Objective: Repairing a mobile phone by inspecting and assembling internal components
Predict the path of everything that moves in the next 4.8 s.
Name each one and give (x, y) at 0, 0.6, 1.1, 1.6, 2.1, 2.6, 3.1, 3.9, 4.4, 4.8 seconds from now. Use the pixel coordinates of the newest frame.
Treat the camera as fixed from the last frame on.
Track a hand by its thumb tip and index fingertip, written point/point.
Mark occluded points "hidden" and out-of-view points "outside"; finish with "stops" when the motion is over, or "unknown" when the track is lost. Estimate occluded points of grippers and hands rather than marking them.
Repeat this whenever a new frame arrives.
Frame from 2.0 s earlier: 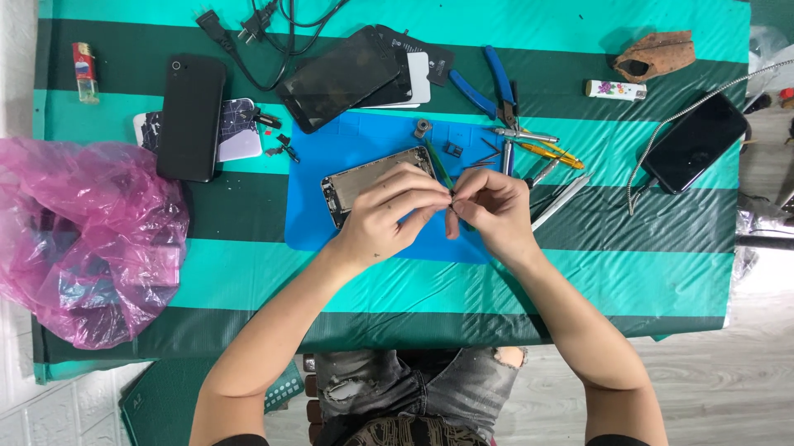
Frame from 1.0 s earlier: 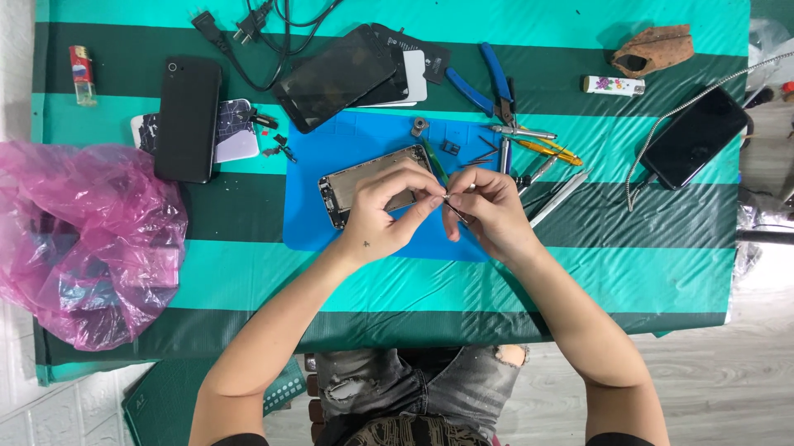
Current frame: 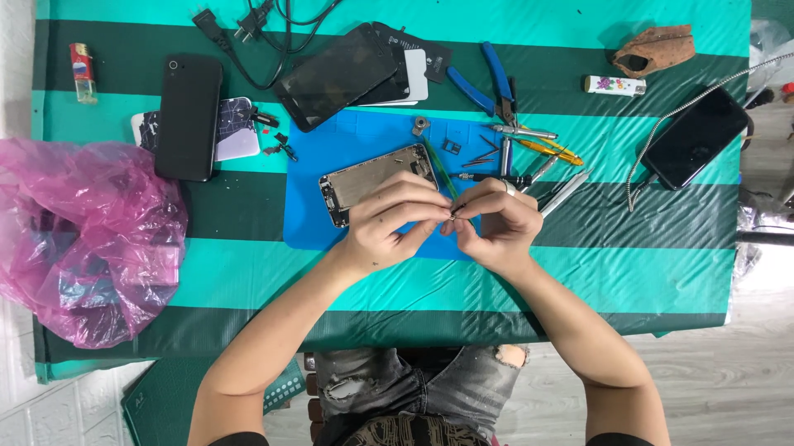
left hand: (446, 206)/(455, 215) (450, 213)/(453, 213) (448, 212)/(453, 215) (453, 218)/(455, 215) (451, 223)/(447, 208) (453, 215)/(446, 195) (455, 214)/(449, 194) (454, 206)/(440, 192) (456, 210)/(445, 190) (453, 209)/(449, 189)
right hand: (447, 213)/(456, 215) (450, 213)/(459, 218) (450, 211)/(458, 218) (448, 212)/(459, 217) (453, 214)/(460, 221) (455, 205)/(457, 214) (457, 202)/(457, 213) (459, 197)/(460, 209) (460, 200)/(460, 214) (455, 202)/(455, 214)

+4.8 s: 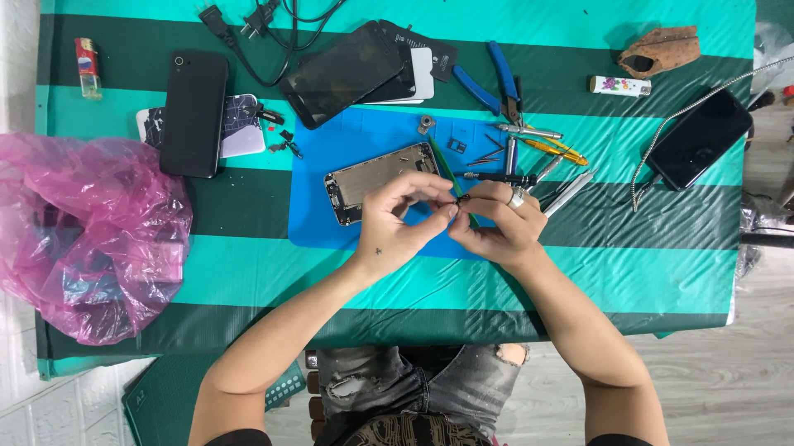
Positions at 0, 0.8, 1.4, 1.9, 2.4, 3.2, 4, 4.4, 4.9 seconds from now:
left hand: (460, 207)/(456, 186) (454, 194)/(470, 183) (451, 191)/(463, 197) (451, 186)/(460, 187) (448, 186)/(457, 184) (447, 186)/(458, 179) (450, 196)/(456, 186) stops
right hand: (461, 200)/(461, 211) (461, 189)/(466, 194) (455, 197)/(459, 196) (452, 197)/(454, 191) (453, 192)/(454, 189) (457, 191)/(458, 188) (452, 193)/(456, 193) (453, 194)/(455, 187) (453, 192)/(455, 184)

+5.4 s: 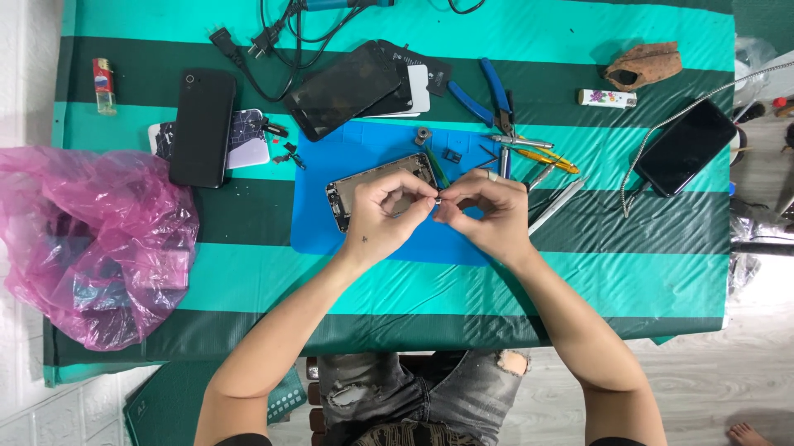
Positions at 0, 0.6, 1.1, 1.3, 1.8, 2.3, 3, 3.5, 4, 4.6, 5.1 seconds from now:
small black flex cable: (438, 201) (437, 200) (443, 192) (445, 192) (445, 191) (446, 193) (435, 195) (437, 205) (434, 213) (447, 188) (449, 182)
left hand: (432, 200)/(436, 195) (429, 199)/(437, 195) (441, 200)/(444, 187) (444, 202)/(444, 187) (440, 197)/(439, 185) (441, 196)/(444, 182) (434, 193)/(433, 182) (435, 196)/(436, 186) (433, 216)/(442, 187) (384, 175)/(388, 151) (397, 178)/(401, 178)
right hand: (437, 205)/(442, 196) (435, 204)/(440, 199) (445, 191)/(450, 189) (443, 192)/(450, 190) (442, 197)/(448, 192) (446, 204)/(454, 168) (459, 197)/(464, 159) (456, 182)/(449, 180) (436, 216)/(435, 211) (449, 184)/(450, 179) (457, 177)/(456, 176)

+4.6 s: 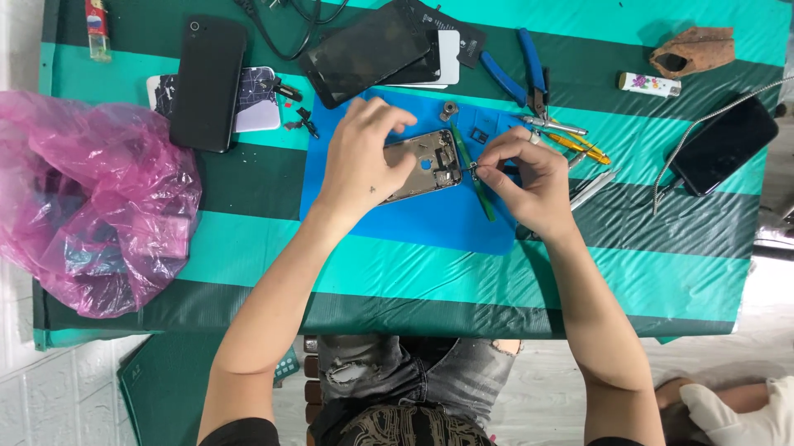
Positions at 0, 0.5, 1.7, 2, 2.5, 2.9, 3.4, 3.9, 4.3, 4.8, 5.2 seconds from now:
small black flex cable: (474, 171) (476, 164) (482, 171) (473, 178) (472, 176) (473, 178) (474, 179) (502, 187) (507, 187) (491, 178) (485, 174)
open phone chassis: (401, 170) (409, 184) stops
tiny metal bracket: hidden hidden (450, 149) (456, 154) (456, 164) (448, 160) (446, 160) (435, 152) (427, 145) (417, 138) (417, 138)
left hand: (406, 153)/(414, 126) (418, 156)/(423, 157) (446, 150)/(449, 143) (452, 158)/(455, 142) (456, 166)/(457, 149) (445, 163)/(444, 143) (441, 157)/(440, 142) (417, 133)/(426, 129) (412, 140)/(416, 142) (477, 188)/(481, 181) (467, 174)/(475, 172)
right hand: (477, 167)/(479, 162) (484, 160)/(485, 158) (490, 165)/(493, 162) (479, 174)/(480, 172) (480, 174)/(481, 170) (479, 174)/(481, 171) (483, 172)/(486, 170) (503, 180)/(506, 177) (509, 181)/(511, 179) (501, 174)/(509, 173) (490, 171)/(495, 171)

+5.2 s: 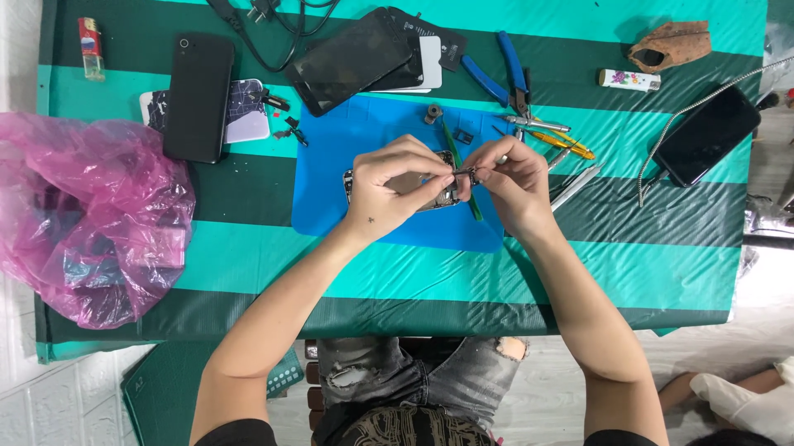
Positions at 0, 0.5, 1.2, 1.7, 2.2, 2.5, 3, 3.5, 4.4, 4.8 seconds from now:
left hand: (449, 174)/(455, 171) (440, 164)/(451, 172) (449, 172)/(458, 190) (453, 176)/(461, 193) (449, 174)/(461, 189) (447, 172)/(458, 173) (450, 173)/(456, 170) stops
right hand: (475, 171)/(479, 170) (478, 170)/(473, 155) (464, 181)/(470, 149) (463, 181)/(472, 149) (463, 181)/(470, 147) (463, 181)/(472, 147) (463, 182)/(473, 147) (464, 182)/(473, 146) (460, 183)/(478, 127) (460, 186)/(477, 124)

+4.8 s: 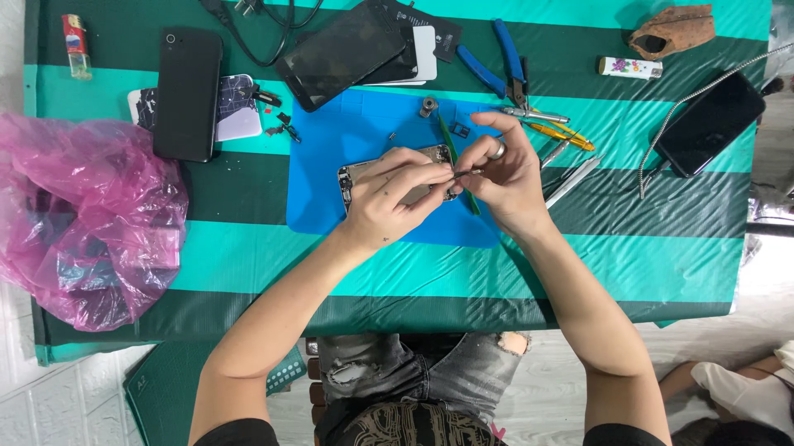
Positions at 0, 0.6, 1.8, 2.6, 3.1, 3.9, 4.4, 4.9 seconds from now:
left hand: (445, 169)/(455, 162) (447, 172)/(459, 171) (445, 171)/(456, 172) (450, 173)/(454, 160) (443, 172)/(447, 156) (442, 169)/(450, 151) (439, 170)/(449, 146) (432, 174)/(446, 143)
right hand: (457, 180)/(473, 117) (462, 181)/(473, 127) (462, 181)/(477, 129) (460, 175)/(478, 125) (455, 180)/(473, 144) stops

